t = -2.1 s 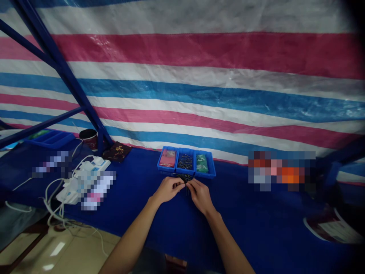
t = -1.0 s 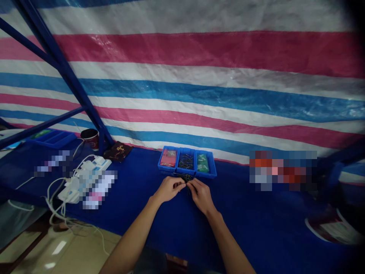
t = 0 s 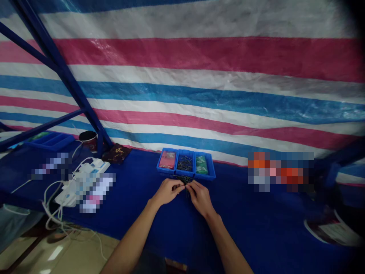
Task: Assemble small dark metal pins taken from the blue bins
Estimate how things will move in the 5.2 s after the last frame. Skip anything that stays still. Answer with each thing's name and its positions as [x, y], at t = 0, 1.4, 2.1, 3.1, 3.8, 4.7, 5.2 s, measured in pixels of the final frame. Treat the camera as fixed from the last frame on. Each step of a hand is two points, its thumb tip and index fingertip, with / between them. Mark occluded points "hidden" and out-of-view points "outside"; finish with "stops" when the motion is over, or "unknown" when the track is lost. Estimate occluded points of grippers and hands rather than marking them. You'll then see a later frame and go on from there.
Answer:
left hand: [185, 186]/[183, 192] [184, 185]/[182, 192] [182, 184]/[181, 191] [183, 184]/[182, 192] [178, 178]/[179, 184] [181, 185]/[182, 185] [180, 183]/[180, 184]
right hand: [188, 185]/[186, 190] [187, 186]/[184, 188] [187, 186]/[184, 184] [188, 185]/[184, 186] [194, 182]/[190, 184] [194, 180]/[191, 180] [188, 183]/[186, 182]

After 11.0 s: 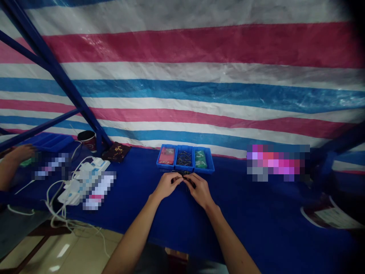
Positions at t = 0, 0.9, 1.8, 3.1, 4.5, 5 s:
right hand: [186, 180]/[183, 177] [186, 180]/[182, 178] [186, 178]/[187, 186] [187, 179]/[184, 180] stops

